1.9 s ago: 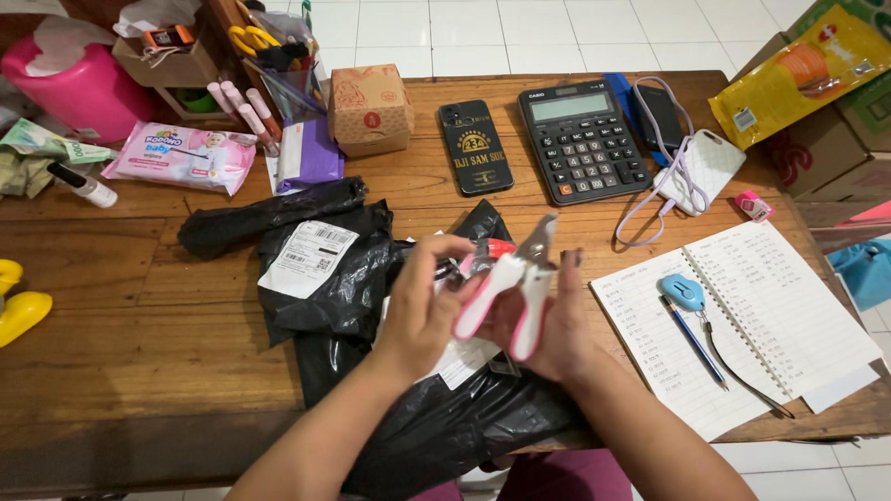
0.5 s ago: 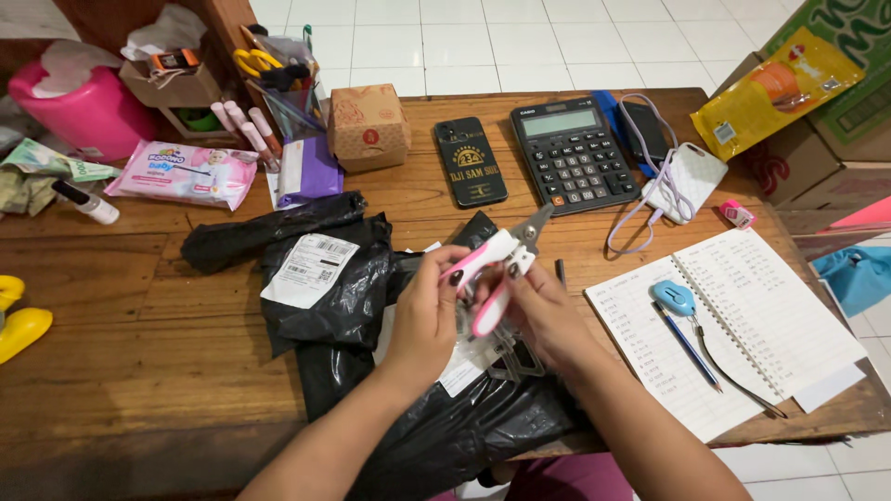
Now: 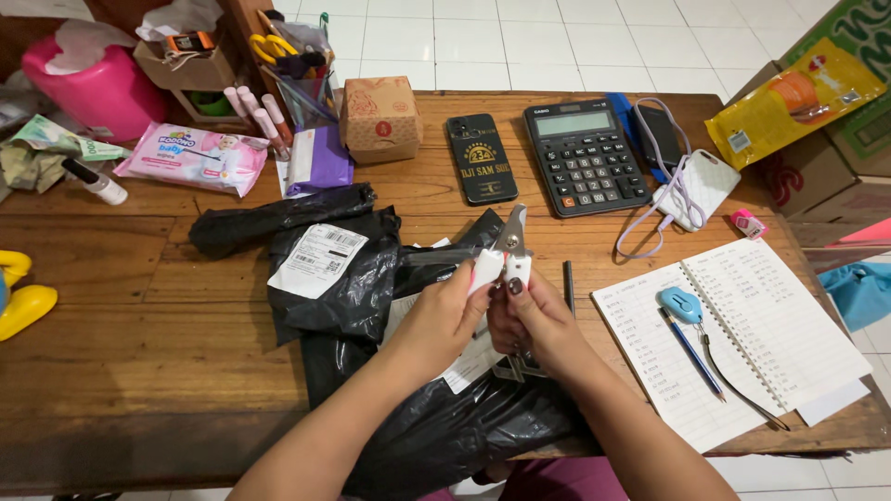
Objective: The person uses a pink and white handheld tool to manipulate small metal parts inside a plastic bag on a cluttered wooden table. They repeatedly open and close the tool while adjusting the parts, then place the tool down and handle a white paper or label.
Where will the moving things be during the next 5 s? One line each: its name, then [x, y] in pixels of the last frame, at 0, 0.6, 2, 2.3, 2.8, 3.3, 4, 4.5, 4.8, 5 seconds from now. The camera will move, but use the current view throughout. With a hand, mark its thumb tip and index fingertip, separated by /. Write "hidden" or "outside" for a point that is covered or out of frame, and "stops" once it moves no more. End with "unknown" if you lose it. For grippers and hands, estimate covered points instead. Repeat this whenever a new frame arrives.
pink and white pet nail clipper: [504, 264] [503, 263] [528, 287] [522, 287] [525, 282] [519, 283] stops
left hand: [488, 289]/[481, 278] [483, 283]/[477, 277] [463, 279]/[455, 236] [469, 278]/[465, 240] [477, 284]/[466, 271] [467, 273]/[469, 268] [465, 275]/[476, 243] [469, 277]/[471, 279] stops
right hand: [518, 284]/[507, 301] [513, 282]/[494, 292] [518, 293]/[496, 302] [522, 307]/[484, 289] [512, 291]/[541, 246] [503, 291]/[530, 247] [511, 303]/[522, 250] [499, 295]/[523, 249] [500, 294]/[524, 246] [506, 295]/[527, 245]

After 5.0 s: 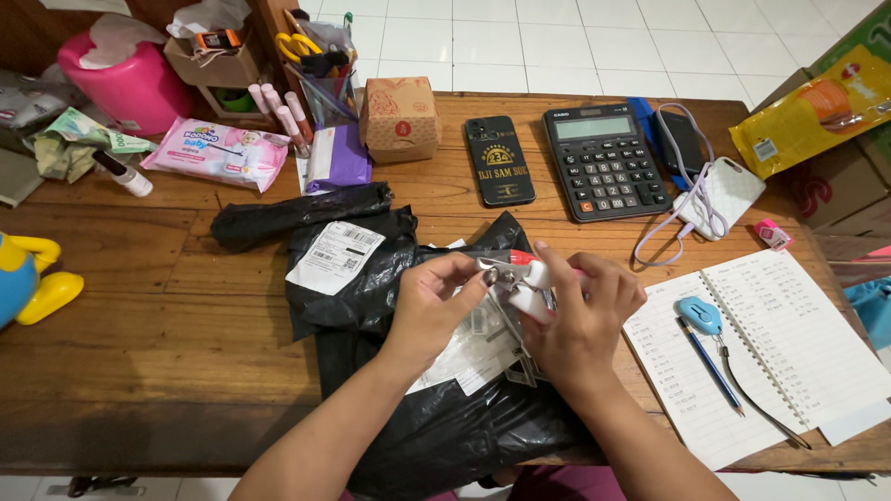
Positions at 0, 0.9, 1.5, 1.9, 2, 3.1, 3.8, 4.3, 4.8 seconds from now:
pink and white pet nail clipper: [526, 287] [527, 300] [529, 289] [528, 279] [529, 280] [576, 266] [557, 293] [526, 270] [520, 260]
left hand: [487, 281]/[491, 276] [394, 238]/[424, 230] [436, 247]/[458, 260] [489, 274]/[497, 274] [489, 273]/[497, 274] [427, 240]/[455, 244] [448, 246]/[459, 251] [503, 293]/[505, 280] [499, 277]/[505, 282]
right hand: [519, 296]/[542, 246] [521, 307]/[537, 275] [526, 291]/[544, 247] [528, 292]/[552, 244] [520, 290]/[551, 245] [550, 280]/[544, 229] [561, 303]/[511, 297] [525, 277]/[516, 277] [523, 291]/[511, 266]

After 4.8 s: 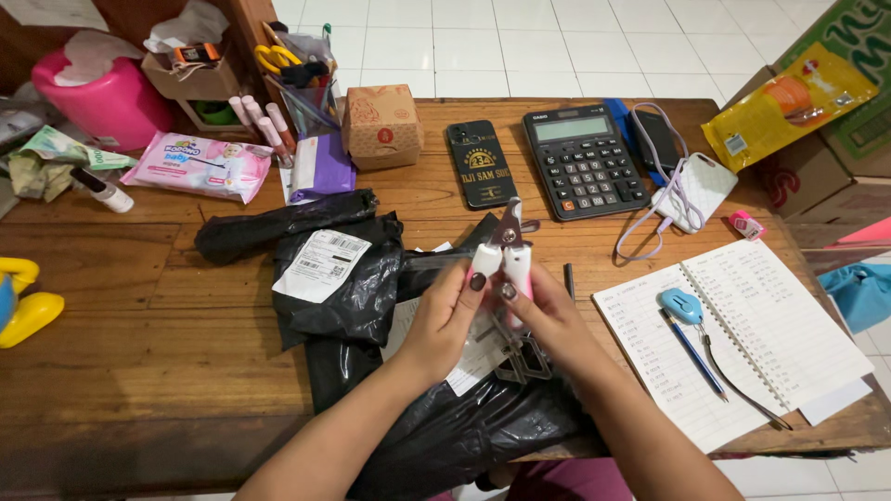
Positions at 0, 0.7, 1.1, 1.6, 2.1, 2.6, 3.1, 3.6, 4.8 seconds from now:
pink and white pet nail clipper: [503, 260] [482, 300] [476, 304] [477, 307] [469, 310] [467, 307] [486, 296] [489, 305] [488, 309]
left hand: [483, 278]/[490, 283] [456, 261]/[454, 256] [454, 263]/[462, 254] [455, 268]/[464, 258] [457, 265]/[455, 259] [451, 260]/[454, 257] [486, 291]/[477, 282] [509, 328]/[493, 278] [475, 293]/[480, 267]
right hand: [508, 291]/[496, 267] [515, 297]/[443, 322] [499, 316]/[433, 326] [500, 319]/[431, 325] [488, 321]/[445, 317] [487, 322]/[464, 290] [511, 307]/[501, 290] [526, 286]/[522, 278] [495, 354]/[509, 271]

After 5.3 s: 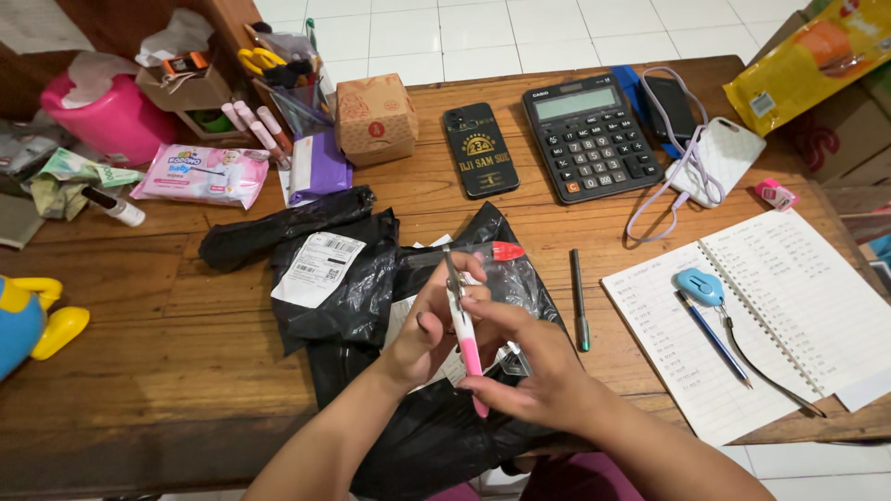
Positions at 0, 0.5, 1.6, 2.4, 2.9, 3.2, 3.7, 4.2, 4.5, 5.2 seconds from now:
pink and white pet nail clipper: [462, 323] [463, 275] [473, 283] [401, 241] [400, 239] [433, 251] [462, 268] stops
thin metal stick tool: hidden hidden hidden [483, 323] [506, 280] [523, 249] [495, 271] [497, 274] [503, 272] [507, 271]
left hand: [420, 330]/[478, 278] [467, 285]/[456, 253] [493, 304]/[468, 271] [408, 243]/[399, 211] [418, 240]/[410, 223] [448, 264]/[445, 238] [475, 286]/[476, 263] [470, 281]/[462, 247] stops
right hand: [462, 383]/[470, 301] [508, 296]/[491, 264] [503, 280]/[499, 272] [577, 270]/[585, 268] [473, 303]/[479, 293] [548, 273]/[543, 250] [518, 288]/[513, 268] [513, 295]/[513, 277] [519, 291]/[520, 277] [520, 284]/[522, 280]

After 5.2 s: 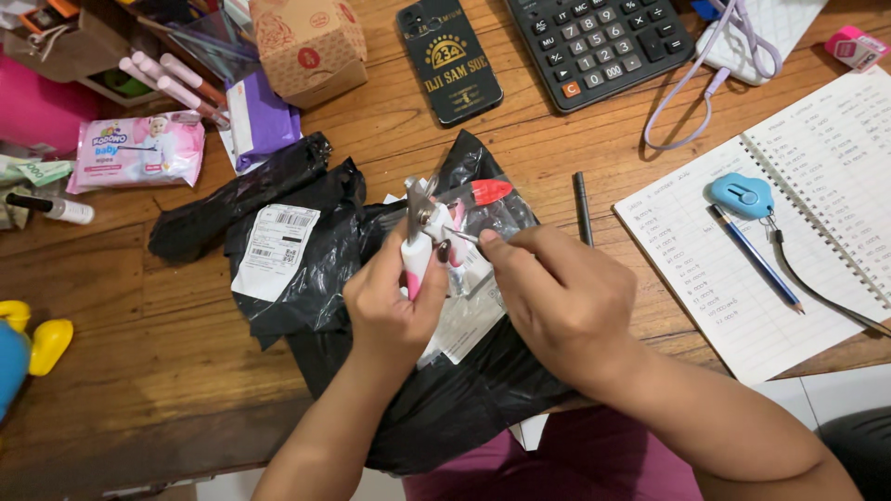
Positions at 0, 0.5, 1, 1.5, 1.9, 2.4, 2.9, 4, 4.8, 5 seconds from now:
pink and white pet nail clipper: [423, 237] [430, 248] [433, 245] [426, 249] [414, 210] [431, 228] [487, 242] [486, 255] [536, 244] [526, 230]
thin metal stick tool: [468, 238] [478, 246] [474, 243] [474, 247] [558, 170] hidden hidden hidden hidden hidden
left hand: [435, 252]/[417, 209] [438, 256]/[423, 215] [439, 253]/[428, 214] [436, 255]/[421, 217] [421, 225]/[420, 191] [432, 241]/[439, 217] [425, 272]/[409, 195] [415, 265]/[393, 214] [544, 346]/[475, 214] [537, 336]/[472, 213]
right hand: [492, 247]/[491, 244] [495, 256]/[502, 247] [505, 255]/[499, 244] [494, 257]/[494, 242] [581, 159]/[567, 156] [487, 237]/[488, 224] [486, 260]/[442, 240] [551, 193]/[440, 248] [569, 183]/[512, 210] [539, 193]/[502, 177]

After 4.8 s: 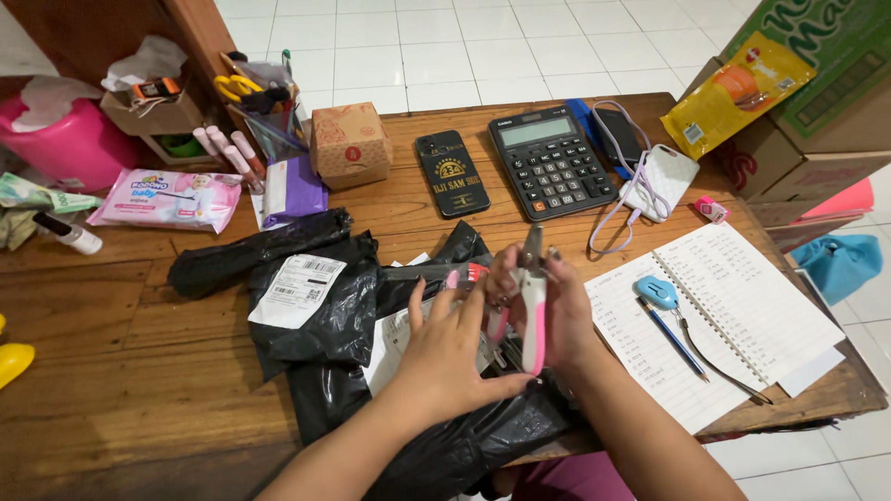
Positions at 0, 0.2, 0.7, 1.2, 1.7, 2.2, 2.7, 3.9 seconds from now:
pink and white pet nail clipper: [529, 295] [517, 291] [495, 256] [524, 247] [481, 276] [455, 303] [465, 306] [485, 272]
left hand: [527, 386]/[480, 276] [523, 376]/[477, 276] [466, 302]/[481, 289] [404, 270]/[420, 288] [435, 281]/[438, 263] [419, 270]/[419, 280] [363, 269]/[415, 257] [475, 316]/[471, 283]
right hand: [554, 253]/[512, 271] [529, 263]/[501, 252] [496, 298]/[474, 260] [561, 251]/[494, 275] [511, 280]/[444, 296] [491, 308]/[424, 330] [497, 314]/[433, 328] [492, 288]/[483, 282]

